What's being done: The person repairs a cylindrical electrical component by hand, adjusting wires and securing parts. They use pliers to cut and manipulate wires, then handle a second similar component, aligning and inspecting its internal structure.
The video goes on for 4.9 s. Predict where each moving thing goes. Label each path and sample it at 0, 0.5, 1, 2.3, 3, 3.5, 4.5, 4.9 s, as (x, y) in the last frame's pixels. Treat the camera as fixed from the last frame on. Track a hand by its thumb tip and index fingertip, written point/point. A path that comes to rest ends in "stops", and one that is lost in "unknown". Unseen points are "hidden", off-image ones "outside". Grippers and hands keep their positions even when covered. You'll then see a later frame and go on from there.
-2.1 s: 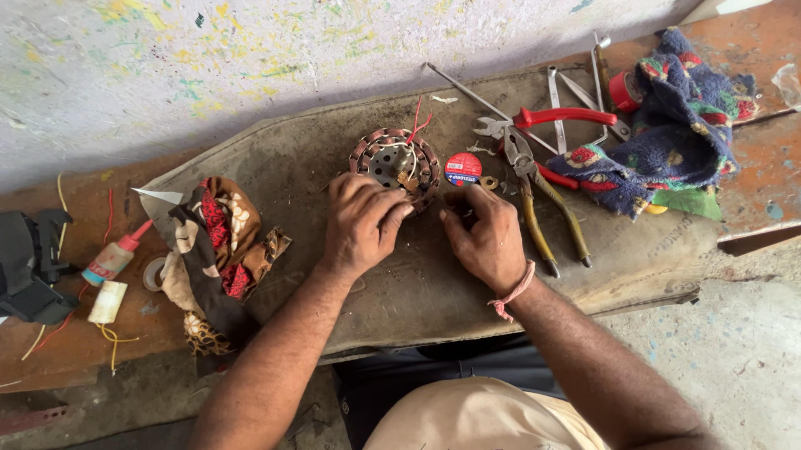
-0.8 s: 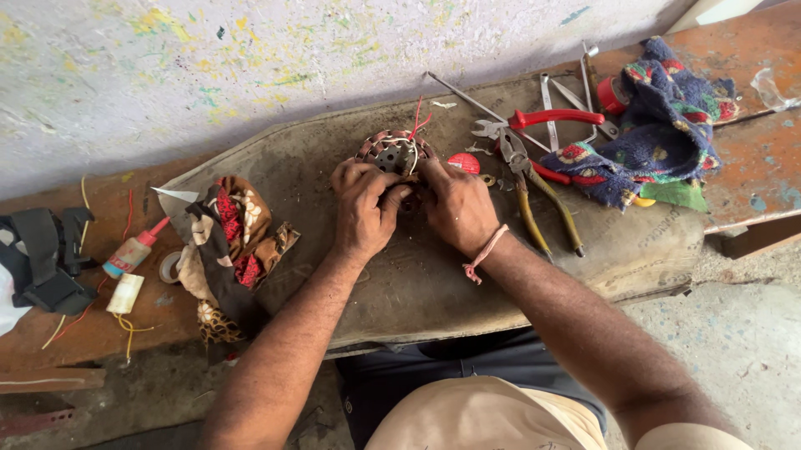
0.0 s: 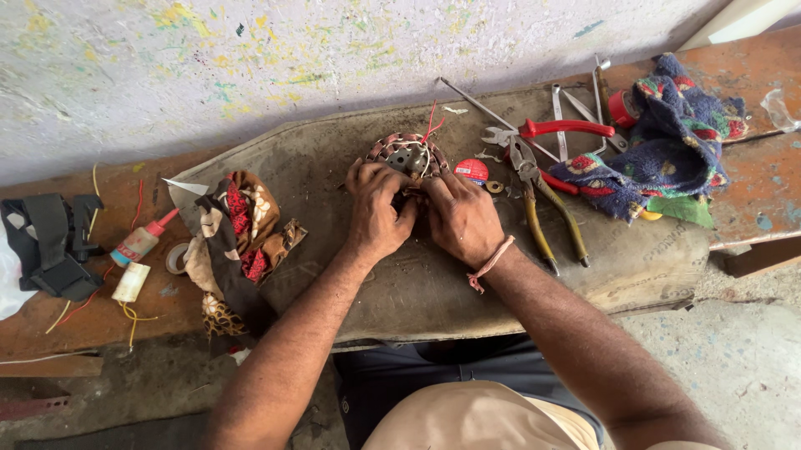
left hand: (410, 203)/(409, 184) (409, 205)/(408, 184) (413, 193)/(408, 184) (407, 185)/(406, 182) (411, 202)/(407, 196) (407, 203)/(406, 197) (405, 195)/(405, 186) (405, 196)/(405, 187)
right hand: (433, 208)/(425, 184) (433, 207)/(421, 182) (517, 145)/(537, 123) (427, 200)/(420, 183) (426, 198)/(424, 184) (428, 200)/(416, 187) (491, 172)/(505, 138) (458, 233)/(462, 226)

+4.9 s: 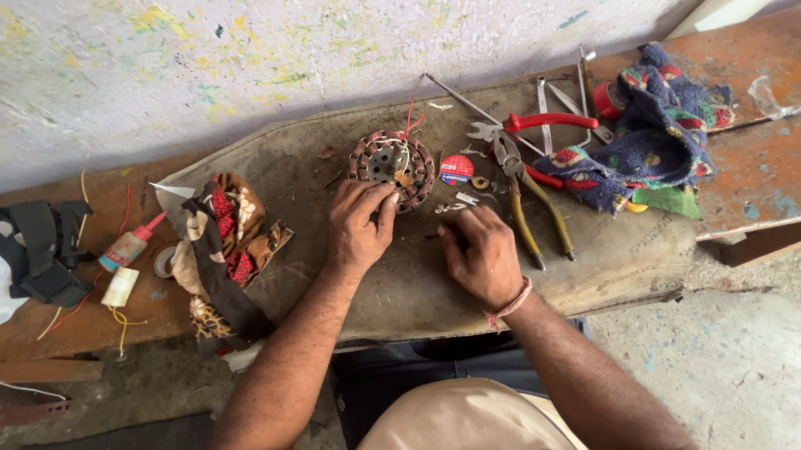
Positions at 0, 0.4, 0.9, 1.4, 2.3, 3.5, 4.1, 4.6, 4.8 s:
yellow-handled pliers: (521, 189) (521, 189) (521, 189) (516, 187) (504, 201) (464, 203) stops
left hand: (392, 195)/(392, 186) (354, 196)/(355, 173) (390, 221)/(357, 152) (415, 219)/(401, 193) (392, 196)/(391, 182) (398, 196)/(397, 184) (390, 194)/(396, 182) stops
right hand: (445, 231)/(449, 224) (466, 219)/(470, 212) (470, 219)/(476, 206) (503, 222)/(523, 194) (495, 252)/(495, 242) (491, 227)/(484, 199) (490, 223)/(480, 200) (494, 214)/(479, 187) (491, 212)/(477, 190)

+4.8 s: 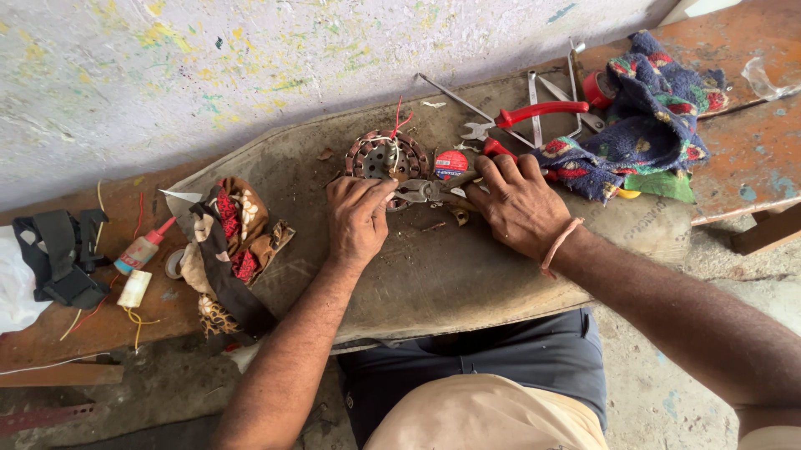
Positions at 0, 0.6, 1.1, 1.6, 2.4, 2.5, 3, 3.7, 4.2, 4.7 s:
yellow-handled pliers: (452, 193) (452, 192) (453, 188) (453, 190) (448, 192) (450, 193) (447, 192) (414, 250) stops
right hand: (485, 205)/(471, 184) (487, 207)/(475, 183) (489, 202)/(474, 178) (488, 202)/(477, 185) (490, 206)/(478, 182) (489, 206)/(474, 181) (487, 208)/(476, 178) (430, 273)/(411, 276) (432, 264)/(414, 275) (426, 264)/(424, 281)

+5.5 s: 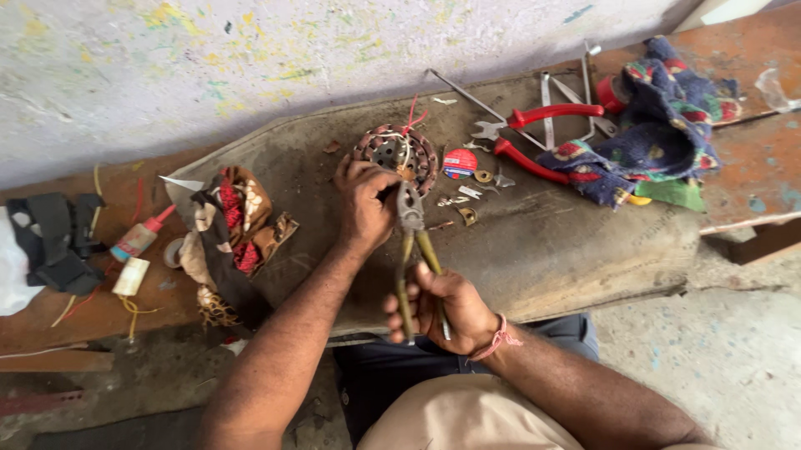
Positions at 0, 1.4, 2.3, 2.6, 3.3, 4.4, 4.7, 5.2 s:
yellow-handled pliers: (416, 246) (471, 188) (469, 182) (469, 182) (469, 182) (470, 184) (480, 205) (435, 249)
left hand: (403, 188)/(405, 183) (415, 186)/(409, 173) (408, 180)/(408, 173) (409, 180)/(408, 174) (407, 178)/(408, 173) (412, 188)/(408, 166) (415, 188)/(405, 161) (406, 186)/(401, 154)
right hand: (423, 263)/(416, 287) (503, 203)/(492, 176) (499, 198)/(488, 172) (501, 202)/(489, 178) (496, 197)/(494, 173) (507, 209)/(500, 175) (495, 248)/(493, 224) (455, 280)/(431, 273)

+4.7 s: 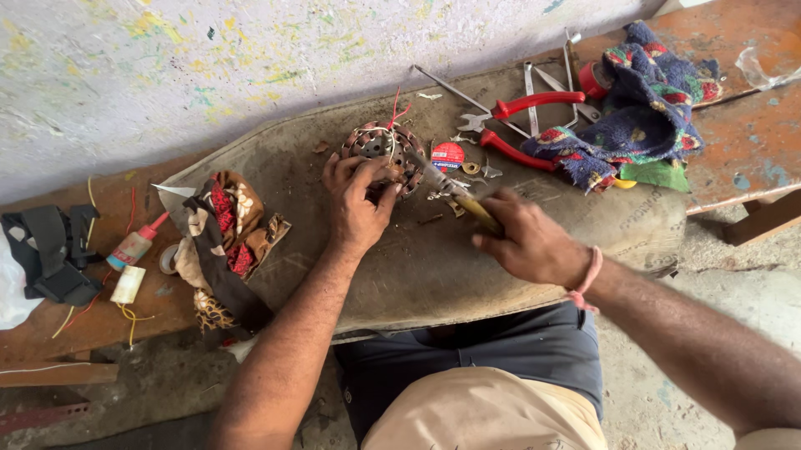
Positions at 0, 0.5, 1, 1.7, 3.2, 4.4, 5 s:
yellow-handled pliers: (463, 200) (418, 246) (417, 243) (413, 241) (405, 245) (458, 182) (455, 184)
left hand: (399, 185)/(386, 159) (390, 184)/(381, 152) (390, 183)/(379, 152) (386, 184)/(380, 164) (394, 184)/(385, 165) (398, 178)/(394, 170) (394, 177)/(395, 173)
right hand: (479, 242)/(478, 218) (439, 276)/(415, 270) (432, 279)/(420, 271) (429, 289)/(424, 272) (413, 296)/(402, 280) (487, 195)/(481, 171) (487, 198)/(474, 179)

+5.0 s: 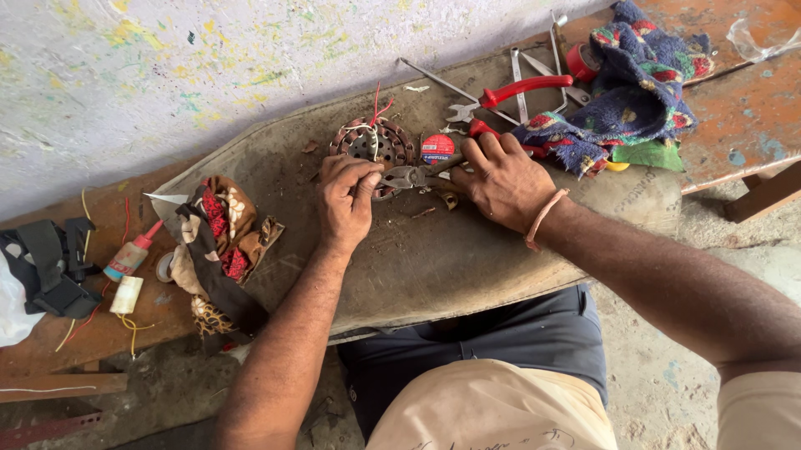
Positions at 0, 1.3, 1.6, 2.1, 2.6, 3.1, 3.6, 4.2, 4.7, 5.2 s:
yellow-handled pliers: (441, 176) (441, 173) (441, 173) (438, 178) (436, 174) (436, 176) (439, 172) (504, 132) (505, 155) (505, 155)
left hand: (378, 172)/(379, 168) (376, 172)/(377, 167) (374, 174)/(375, 167) (377, 181)/(367, 149) (379, 181)/(361, 144) (381, 180)/(362, 146) (381, 177)/(373, 165) stops
right hand: (473, 188)/(459, 169) (474, 186)/(467, 168) (475, 185)/(467, 164) (472, 194)/(462, 175) (471, 190)/(462, 166) (472, 194)/(465, 179) (478, 194)/(465, 165) (506, 177)/(522, 150) (415, 197)/(412, 139) (396, 197)/(400, 127)

